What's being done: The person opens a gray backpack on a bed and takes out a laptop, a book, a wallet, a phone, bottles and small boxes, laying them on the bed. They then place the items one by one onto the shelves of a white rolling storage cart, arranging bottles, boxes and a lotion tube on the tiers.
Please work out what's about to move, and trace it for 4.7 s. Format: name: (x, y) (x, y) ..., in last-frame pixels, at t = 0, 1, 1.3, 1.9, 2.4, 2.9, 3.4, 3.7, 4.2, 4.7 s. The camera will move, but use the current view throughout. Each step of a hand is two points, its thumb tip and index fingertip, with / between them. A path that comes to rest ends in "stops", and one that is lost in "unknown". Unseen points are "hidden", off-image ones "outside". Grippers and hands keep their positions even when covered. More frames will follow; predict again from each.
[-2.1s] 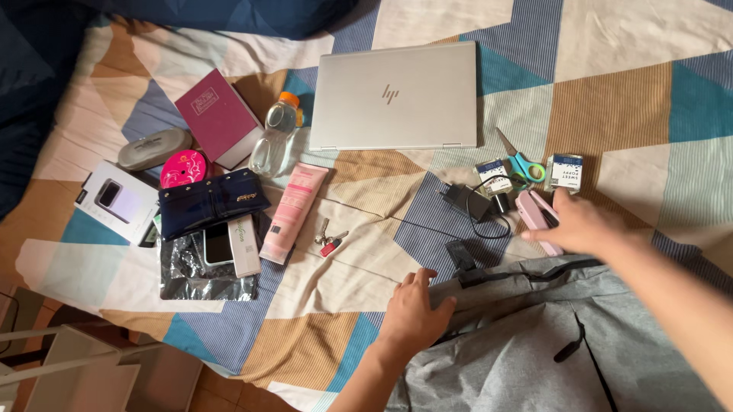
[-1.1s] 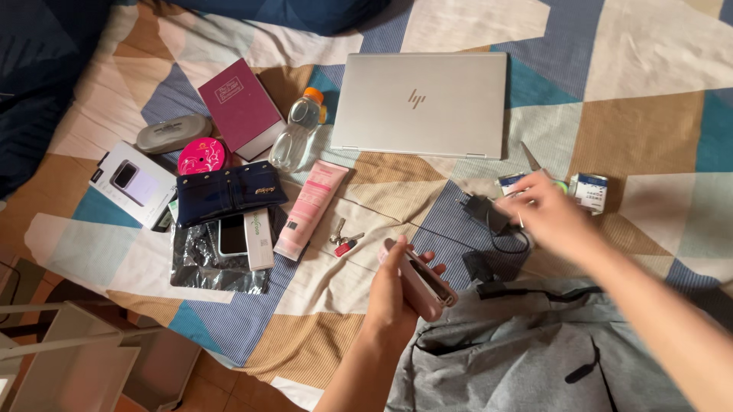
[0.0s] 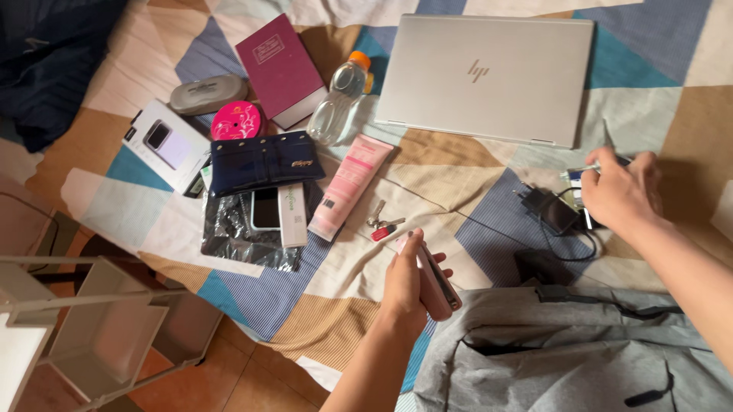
pink stapler: (431, 278) (410, 296) (419, 297) outside outside outside outside outside outside outside
yellowish perfume bottle with black cap: (582, 189) (603, 185) (593, 173) (258, 365) outside outside outside outside outside outside
clear perfume bottle with black cap: hidden (636, 200) (609, 236) outside outside outside outside outside outside outside
left hand: (417, 234)/(423, 242) (403, 253)/(409, 258) (442, 257)/(433, 256) (246, 382)/(247, 360) outside outside outside outside outside outside
right hand: (584, 176)/(590, 163) (610, 186)/(629, 173) (627, 161)/(587, 168) (331, 332)/(319, 348) outside outside outside outside outside outside

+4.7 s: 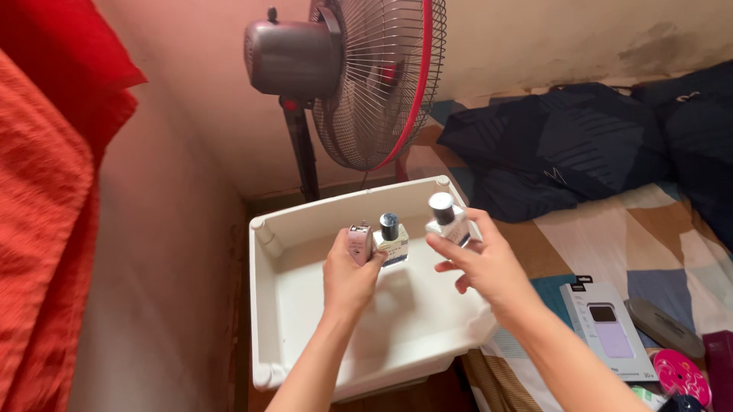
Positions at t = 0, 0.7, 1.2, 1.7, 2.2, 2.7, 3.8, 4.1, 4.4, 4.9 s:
pink stapler: (360, 246) (370, 222) (362, 221) (372, 237) (413, 257) (414, 253) (405, 240) stops
yellowish perfume bottle with black cap: (392, 243) (395, 219) (390, 213) stops
clear perfume bottle with black cap: (449, 224) (428, 217) (420, 210) (413, 210) stops
left hand: (383, 252)/(366, 239) (388, 234)/(372, 220) (386, 225)/(367, 221) (389, 243)/(367, 233) (423, 273)/(420, 242) (407, 271)/(397, 236) (440, 262)/(408, 232) (534, 316)/(519, 274) (620, 405)/(599, 349) (568, 397)/(533, 377)
right hand: (435, 241)/(448, 220) (409, 225)/(426, 226) (410, 230)/(436, 212) (426, 233)/(429, 238) (441, 238)/(445, 255) (457, 250)/(461, 265) (504, 274)/(507, 267) (607, 360)/(595, 364) outside outside

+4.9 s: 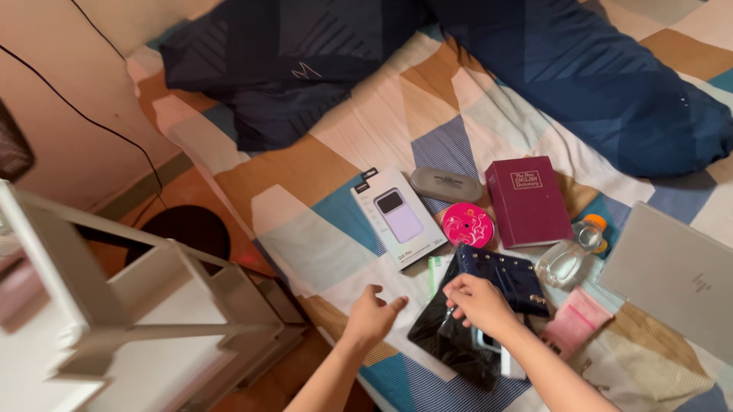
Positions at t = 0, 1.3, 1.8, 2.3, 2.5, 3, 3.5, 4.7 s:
white power bank box with purple picture: (397, 217) (403, 204) (253, 207) outside (15, 401) (54, 366) (46, 348) hidden
left hand: (404, 300)/(377, 290) (411, 246)/(393, 247) (273, 302)/(248, 273) outside outside outside outside outside
right hand: (449, 291)/(448, 294) (440, 206)/(452, 203) (349, 191)/(335, 169) (42, 350)/(71, 316) (61, 342)/(86, 317) (66, 308)/(92, 288) (37, 289)/(51, 266) unknown

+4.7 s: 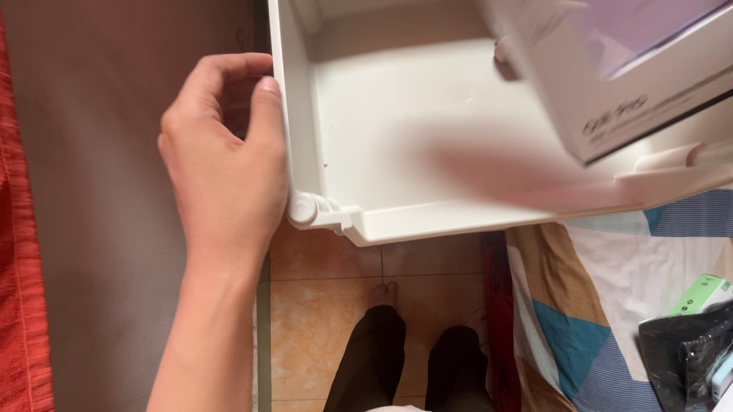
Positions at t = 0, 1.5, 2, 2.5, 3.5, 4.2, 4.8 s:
white power bank box with purple picture: hidden (484, 130) (500, 128) (556, 151) stops
navy blue studded wallet: outside outside outside outside outside outside (722, 335)
left hand: (265, 80)/(272, 66) (364, 131)/(334, 65) (364, 121)/(346, 81) (378, 93)/(368, 64) outside (697, 326)/(676, 311) (647, 300)/(641, 286)

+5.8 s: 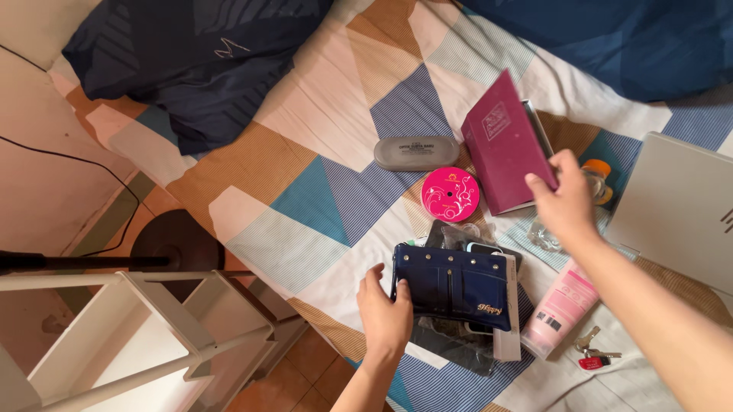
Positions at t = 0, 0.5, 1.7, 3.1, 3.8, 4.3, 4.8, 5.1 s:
maroon dictionary book: (508, 145) (510, 150) outside outside outside (84, 410) outside outside
left hand: (403, 281)/(381, 265) (422, 271)/(412, 259) outside outside outside outside outside outside
right hand: (531, 175)/(547, 172) (556, 182)/(586, 186) outside outside outside/(133, 408) (124, 396)/(140, 376) outside/(132, 383) outside

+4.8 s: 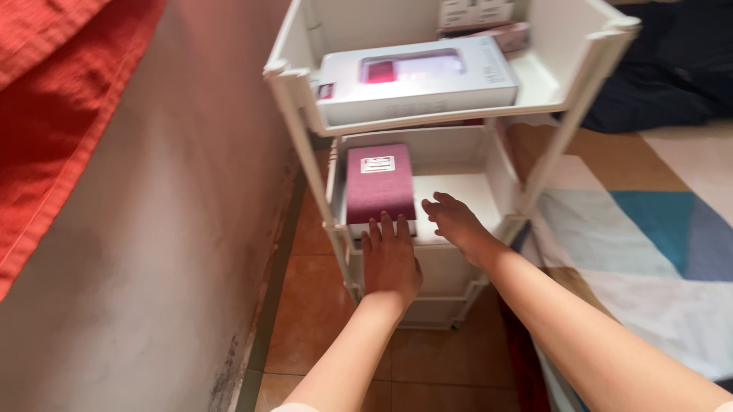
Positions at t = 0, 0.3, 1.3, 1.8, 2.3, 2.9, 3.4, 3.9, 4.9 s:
black item in clear plastic bag: outside outside outside outside outside outside outside outside (728, 276)
left hand: (407, 260)/(398, 216) (483, 288)/(474, 240) (692, 384)/(665, 348) (682, 374)/(660, 371) outside/(704, 388) outside outside (713, 328)/(685, 316) (678, 279)/(668, 266)
right hand: (425, 203)/(435, 197) (498, 221)/(481, 221) outside outside outside outside outside outside outside

